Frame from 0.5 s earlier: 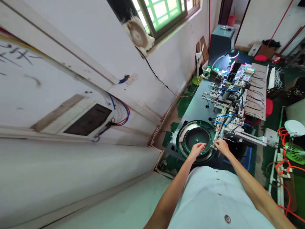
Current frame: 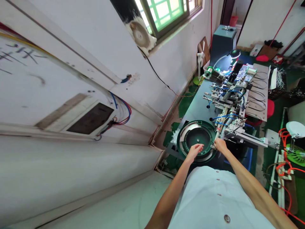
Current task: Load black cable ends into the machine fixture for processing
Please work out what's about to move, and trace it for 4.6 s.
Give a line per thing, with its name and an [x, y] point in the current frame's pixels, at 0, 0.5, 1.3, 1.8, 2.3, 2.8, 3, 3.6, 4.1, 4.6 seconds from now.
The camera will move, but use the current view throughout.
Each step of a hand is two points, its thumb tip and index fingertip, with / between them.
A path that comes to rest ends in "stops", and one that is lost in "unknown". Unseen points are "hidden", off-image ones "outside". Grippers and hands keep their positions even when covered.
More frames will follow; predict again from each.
left hand: [204, 145]/[204, 146] [203, 145]/[204, 145] [212, 139]/[211, 140] [207, 141]/[209, 139] [209, 141]/[211, 140] [208, 136]/[210, 134] [210, 134]/[210, 133] [209, 134]/[209, 135] [207, 138]/[208, 138] [209, 141]/[209, 139]
right hand: [213, 144]/[215, 142] [212, 144]/[213, 140] [214, 146]/[215, 144] [214, 146]/[215, 143] [213, 142]/[212, 142] [219, 142]/[218, 144] [215, 144]/[217, 144] [213, 144]/[215, 143] [215, 143]/[214, 143] [213, 142]/[209, 139]

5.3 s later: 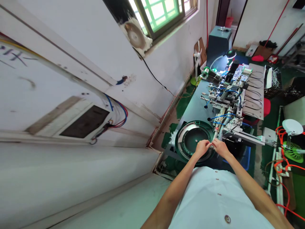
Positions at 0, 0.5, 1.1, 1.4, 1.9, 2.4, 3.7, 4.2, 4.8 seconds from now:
left hand: [211, 144]/[211, 145] [209, 141]/[210, 144] [209, 137]/[209, 137] [206, 136]/[206, 136] [205, 141]/[205, 141] [207, 144]/[205, 141] [204, 148]/[202, 149] [202, 147]/[204, 147] [203, 146]/[205, 143]
right hand: [212, 143]/[212, 146] [213, 142]/[212, 144] [212, 144]/[213, 143] [211, 144]/[213, 142] [212, 146]/[213, 144] [211, 143]/[208, 142] [212, 144]/[213, 143] [210, 141]/[212, 138] [211, 142]/[212, 139]

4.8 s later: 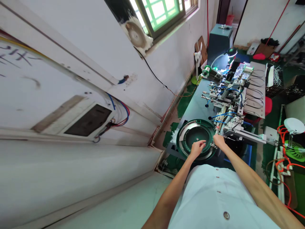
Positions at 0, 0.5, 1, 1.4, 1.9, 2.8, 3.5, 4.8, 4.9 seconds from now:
left hand: [204, 144]/[206, 142] [207, 144]/[210, 142] [210, 143]/[210, 148] [207, 142]/[205, 144] [204, 150]/[203, 149] [202, 145]/[204, 146] [202, 145]/[203, 146] [209, 145]/[211, 147] [210, 146]/[212, 149]
right hand: [212, 140]/[213, 137] [210, 145]/[208, 145] [209, 144]/[208, 145] [210, 142]/[209, 143] [215, 142]/[216, 142] [215, 143]/[216, 142] [213, 142]/[215, 139] [210, 147]/[209, 147] [211, 148]/[209, 149]

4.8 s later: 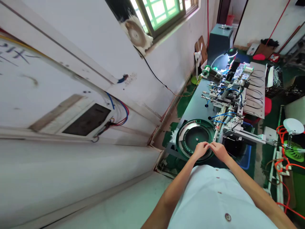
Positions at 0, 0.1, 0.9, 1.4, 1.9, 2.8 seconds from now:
left hand: [209, 145]/[211, 147] [209, 146]/[211, 149] [202, 147]/[204, 147] [201, 147]/[203, 148] [201, 148]/[203, 148] [201, 150]/[201, 151]
right hand: [210, 146]/[208, 147] [210, 148]/[209, 149] [211, 142]/[212, 140] [212, 142]/[214, 141] [212, 144]/[214, 142] [214, 147]/[214, 144]

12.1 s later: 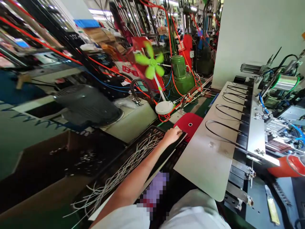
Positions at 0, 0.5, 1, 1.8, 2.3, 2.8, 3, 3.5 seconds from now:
black cable: hidden hidden [205, 129] [212, 141] [207, 143] [201, 140] stops
left hand: [180, 131]/[181, 132] [184, 130]/[184, 133] [232, 124]/[229, 127] [268, 178]/[261, 182] [263, 168]/[258, 173] [253, 165]/[250, 172] stops

